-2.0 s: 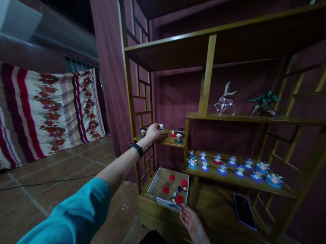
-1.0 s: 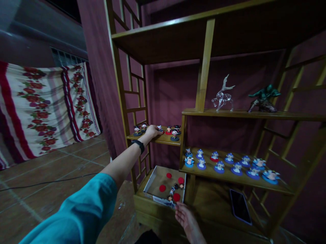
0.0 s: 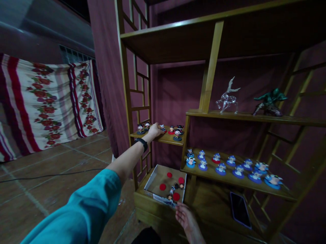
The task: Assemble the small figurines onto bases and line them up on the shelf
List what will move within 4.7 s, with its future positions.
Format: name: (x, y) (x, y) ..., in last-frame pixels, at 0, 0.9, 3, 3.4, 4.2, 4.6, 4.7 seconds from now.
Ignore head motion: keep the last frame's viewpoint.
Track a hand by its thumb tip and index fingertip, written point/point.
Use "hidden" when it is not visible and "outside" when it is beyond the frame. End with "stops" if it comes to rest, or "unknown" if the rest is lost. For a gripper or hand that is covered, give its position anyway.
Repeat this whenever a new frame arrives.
white-haired figurine: (172, 189) (172, 189) (172, 189) (172, 189) (173, 186) (173, 181) (173, 181)
left hand: (165, 133)/(159, 124) (173, 135)/(171, 124) (165, 133)/(161, 126) (152, 150)/(153, 144) (175, 189)/(173, 187) (174, 185)/(174, 181) (175, 185)/(174, 181)
right hand: (182, 208)/(179, 204) (181, 207)/(179, 204) (180, 208)/(178, 205) (179, 209)/(179, 208) (178, 182)/(178, 180) stops

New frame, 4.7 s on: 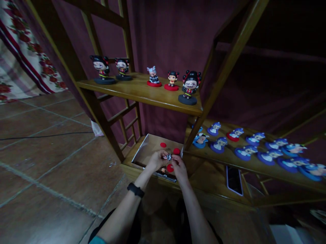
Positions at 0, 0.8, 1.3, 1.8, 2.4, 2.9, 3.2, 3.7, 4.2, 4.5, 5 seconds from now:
white-haired figurine: (167, 157) (150, 145) (149, 144) (150, 145) (157, 147) (163, 149) (165, 149) (166, 148) (167, 148) (167, 150) (167, 152)
round red base: (170, 168) (170, 168) (170, 168) (168, 169) (165, 159) (165, 155) (166, 155) (166, 155) (167, 155) (167, 156) (167, 158)
left hand: (169, 161)/(168, 157) (154, 144)/(152, 143) (152, 144)/(149, 139) (155, 146)/(152, 142) (162, 149)/(161, 145) (167, 152)/(166, 146) (168, 151)/(167, 145) (168, 151)/(168, 146) (169, 151)/(168, 146) (169, 152)/(170, 148) (168, 154)/(171, 151)
right hand: (172, 161)/(171, 157) (173, 160)/(172, 158) (171, 168)/(168, 165) (172, 168)/(169, 165) (166, 157)/(167, 156) (169, 154)/(169, 152) stops

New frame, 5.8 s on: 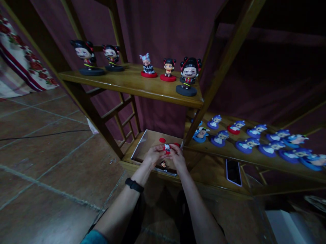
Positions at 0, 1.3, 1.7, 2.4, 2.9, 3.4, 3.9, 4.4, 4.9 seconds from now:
white-haired figurine: (167, 148) (166, 148) (166, 148) (165, 162) (168, 187) (170, 191) (170, 192) (168, 190) (166, 191)
round red base: (168, 152) (165, 152) (165, 153) (166, 168) (169, 194) (171, 199) (167, 197) (166, 196) (167, 199)
left hand: (168, 152)/(168, 147) (163, 151)/(163, 148) (163, 151)/(163, 148) (163, 164)/(163, 161) (168, 190)/(166, 186) (170, 206)/(169, 191) (168, 202)/(168, 191) (170, 204)/(168, 191) (171, 210)/(168, 194)
right hand: (171, 149)/(169, 145) (169, 152)/(168, 148) (168, 152)/(168, 150) (171, 167)/(170, 163) (176, 195)/(175, 187) (177, 203)/(175, 191) (172, 202)/(172, 192) (173, 198)/(172, 189) (172, 202)/(172, 190)

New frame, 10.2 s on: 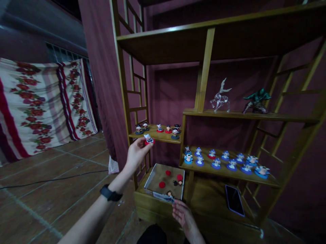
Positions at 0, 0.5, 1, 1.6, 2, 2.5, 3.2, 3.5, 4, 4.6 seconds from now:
white-haired figurine: (148, 138) (152, 126) (152, 126) (152, 126) (155, 127) (156, 127) (153, 127) (154, 127) hidden hidden
round red base: (149, 143) (152, 130) hidden hidden hidden hidden hidden hidden hidden hidden
left hand: (152, 144)/(150, 139) (155, 131)/(152, 130) unknown

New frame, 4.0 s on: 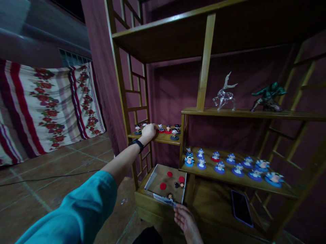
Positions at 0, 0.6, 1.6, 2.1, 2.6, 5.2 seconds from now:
small black-haired figurine: (170, 196) (170, 196) (170, 196) (170, 196) (170, 196) (151, 166)
round red base: (170, 174) (170, 174) (170, 174) (170, 174) (170, 174) (157, 190)
left hand: (155, 131)/(156, 129) (164, 132)/(159, 131) (158, 132)/(158, 130) (156, 175)/(159, 173) (173, 182)/(176, 179) (151, 166)/(152, 166)
right hand: (180, 210)/(178, 207) (180, 210)/(178, 207) (180, 212)/(178, 209) (178, 199)/(177, 198) (178, 182)/(180, 179) (156, 193)/(155, 192)

